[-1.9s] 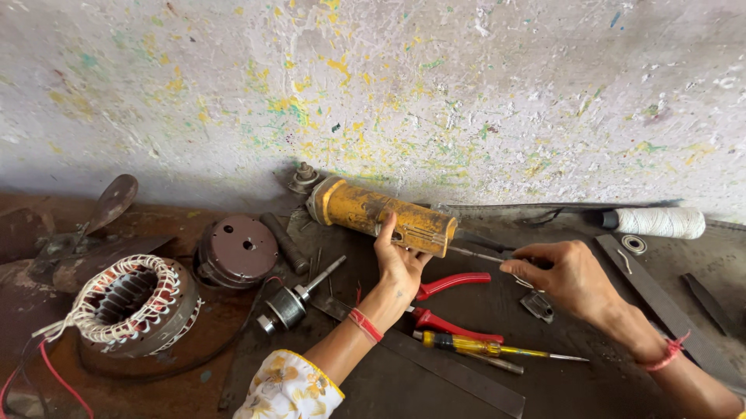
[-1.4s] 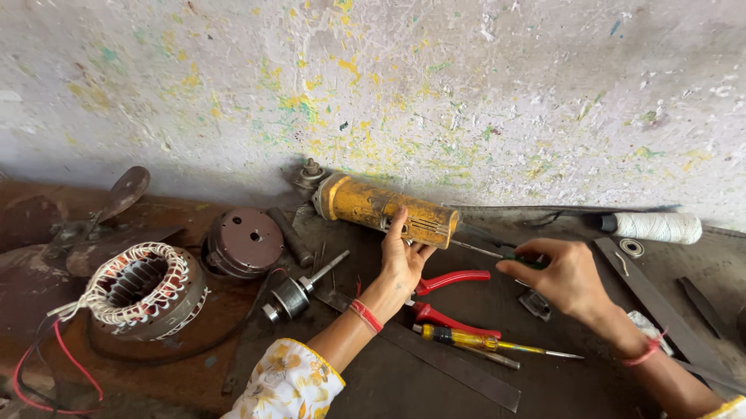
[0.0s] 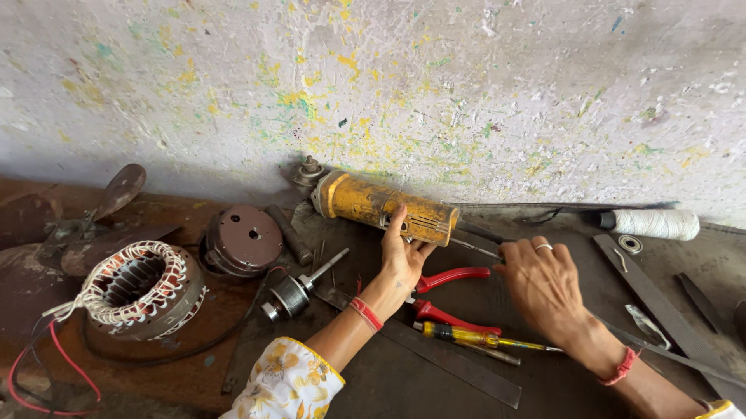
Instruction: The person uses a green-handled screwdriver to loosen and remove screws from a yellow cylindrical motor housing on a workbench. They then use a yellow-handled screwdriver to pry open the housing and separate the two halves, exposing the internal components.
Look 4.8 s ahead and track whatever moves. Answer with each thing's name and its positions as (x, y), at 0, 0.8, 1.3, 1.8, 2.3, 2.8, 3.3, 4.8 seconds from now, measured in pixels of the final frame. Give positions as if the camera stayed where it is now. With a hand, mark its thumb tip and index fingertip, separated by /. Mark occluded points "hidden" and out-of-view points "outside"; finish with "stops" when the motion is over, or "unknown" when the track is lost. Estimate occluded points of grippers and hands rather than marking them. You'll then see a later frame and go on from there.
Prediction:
yellow angle grinder motor housing: (378, 206) (380, 206) (380, 206) (382, 208) (381, 207) (380, 208) (375, 209) (345, 211)
green-handled screwdriver: (519, 264) (514, 261) (513, 264) (511, 263) (512, 265) (517, 260) (507, 270) (481, 252)
left hand: (402, 209)/(411, 208) (401, 210)/(408, 206) (390, 210)/(411, 209) (401, 214)/(417, 211) (438, 224)/(429, 178) (407, 232)/(430, 193) (406, 235)/(427, 199) (395, 245)/(416, 207)
right hand: (499, 267)/(510, 255) (492, 257)/(501, 255) (481, 251)/(488, 256) (479, 256)/(486, 253) (481, 252)/(478, 249) (476, 250)/(477, 243) (480, 258)/(495, 225) (501, 268)/(486, 243)

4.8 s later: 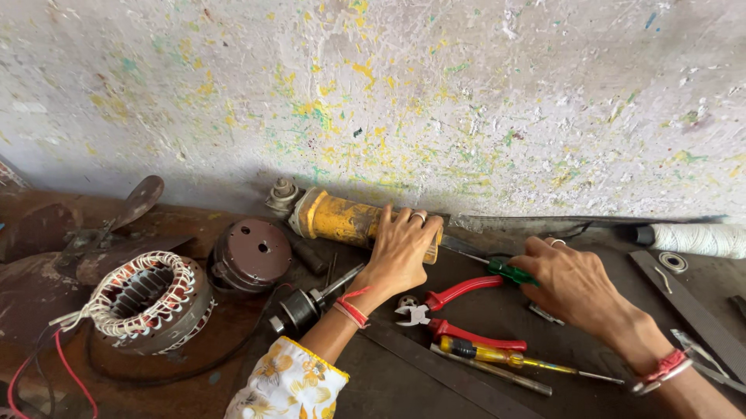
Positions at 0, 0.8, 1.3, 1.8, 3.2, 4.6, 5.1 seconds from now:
green-handled screwdriver: (504, 269) (503, 271) (519, 280) (542, 229) (531, 246) (501, 270) (496, 271)
left hand: (411, 259)/(433, 219) (415, 266)/(444, 218) (406, 260)/(436, 211) (409, 242)/(437, 209) (410, 246)/(430, 213) stops
right hand: (526, 287)/(509, 259) (511, 282)/(506, 260) (528, 289)/(526, 274) (550, 230)/(536, 240) (538, 261)/(550, 244) (511, 279)/(521, 266) (505, 281)/(515, 266)

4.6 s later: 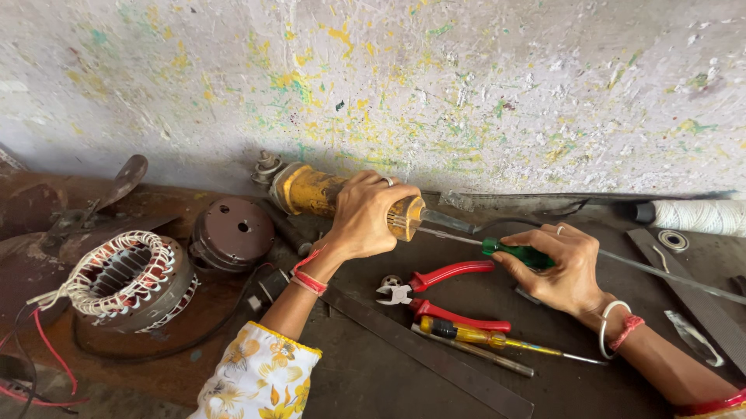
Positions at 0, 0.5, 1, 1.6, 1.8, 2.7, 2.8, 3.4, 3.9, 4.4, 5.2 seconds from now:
green-handled screwdriver: (490, 246) (484, 247) (484, 247) (484, 248) (480, 253) (500, 261) stops
left hand: (393, 225)/(412, 195) (396, 226)/(413, 198) (390, 223)/(412, 194) (393, 226)/(412, 195) (393, 226)/(412, 195) (402, 238)/(419, 202) (402, 239)/(420, 201) (397, 236)/(419, 199) (392, 229)/(416, 193) (386, 229)/(411, 189) (386, 231)/(409, 190)
right hand: (498, 255)/(509, 241) (493, 258)/(503, 241) (491, 252)/(504, 243) (489, 263)/(496, 248) (478, 267)/(480, 241) (444, 236)/(441, 228) (430, 235)/(427, 228) (425, 244)/(433, 241) (430, 239)/(437, 234) stops

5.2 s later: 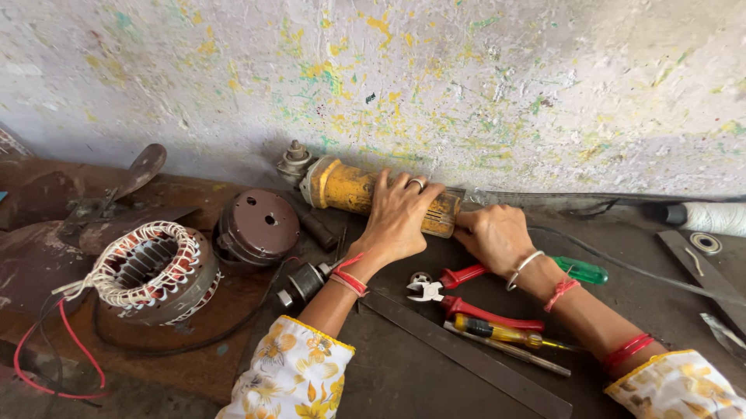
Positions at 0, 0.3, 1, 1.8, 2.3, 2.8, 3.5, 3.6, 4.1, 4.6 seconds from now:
right hand: (454, 233)/(460, 227) (454, 235)/(466, 231) (466, 236)/(471, 228) (547, 265)/(554, 273) (496, 216)/(493, 208) (460, 213)/(455, 205) (458, 207)/(455, 207) stops

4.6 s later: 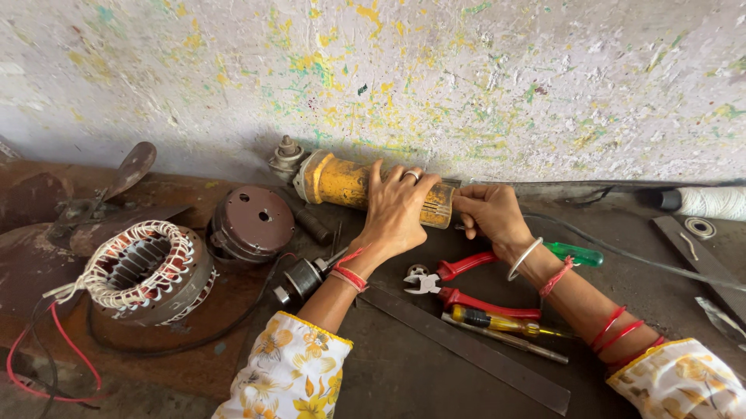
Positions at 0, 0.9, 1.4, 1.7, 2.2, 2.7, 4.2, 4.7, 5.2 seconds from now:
yellow angle grinder motor housing: (371, 186) (368, 187) (366, 186) (367, 187) (368, 187) (370, 186) (359, 180) stops
green-handled screwdriver: (534, 246) (529, 240) (522, 224) (523, 226) (523, 226) (526, 226) (549, 193) (518, 215) (512, 212)
left hand: (412, 219)/(434, 177) (422, 229)/(449, 191) (441, 229)/(452, 192) (443, 228)/(454, 193) (442, 227)/(453, 194) (445, 227)/(456, 193) (419, 223)/(435, 179) (405, 216)/(427, 172) (406, 218)/(429, 171)
right hand: (453, 198)/(449, 202) (518, 237)/(519, 231) (494, 216)/(491, 208) (493, 216)/(490, 207) (494, 218)/(490, 209) (498, 218)/(493, 211) (545, 211)/(551, 196) (523, 229)/(528, 207) (520, 225)/(525, 206)

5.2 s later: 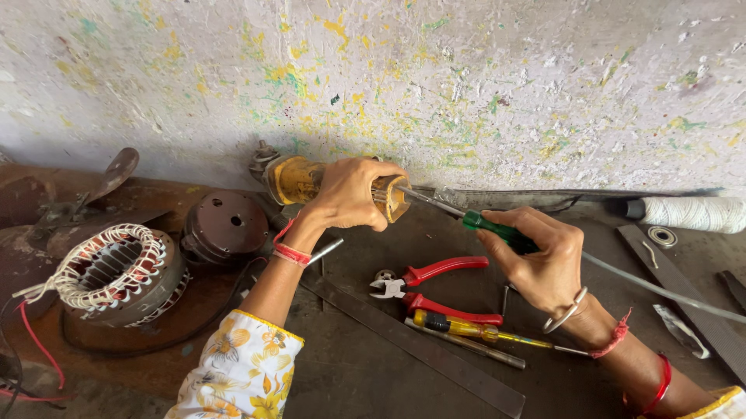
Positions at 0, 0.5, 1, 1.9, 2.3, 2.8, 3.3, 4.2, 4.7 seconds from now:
yellow angle grinder motor housing: (333, 185) (335, 185) (336, 185) (343, 196) stops
green-handled screwdriver: (473, 220) (473, 220) (474, 219) (486, 238) (509, 228) (479, 204) stops
left hand: (379, 225)/(402, 180) (383, 227)/(404, 180) (383, 228)/(405, 180) (400, 234)/(414, 205) (399, 231)/(411, 205) (400, 235)/(409, 206) (399, 227)/(412, 191) stops
right hand: (483, 232)/(488, 214) (485, 233)/(489, 214) (484, 230)/(490, 210) (482, 247)/(487, 226) (503, 236)/(492, 218) (421, 220)/(424, 207) (415, 216)/(415, 200) (418, 210)/(418, 202) (419, 211)/(423, 205)

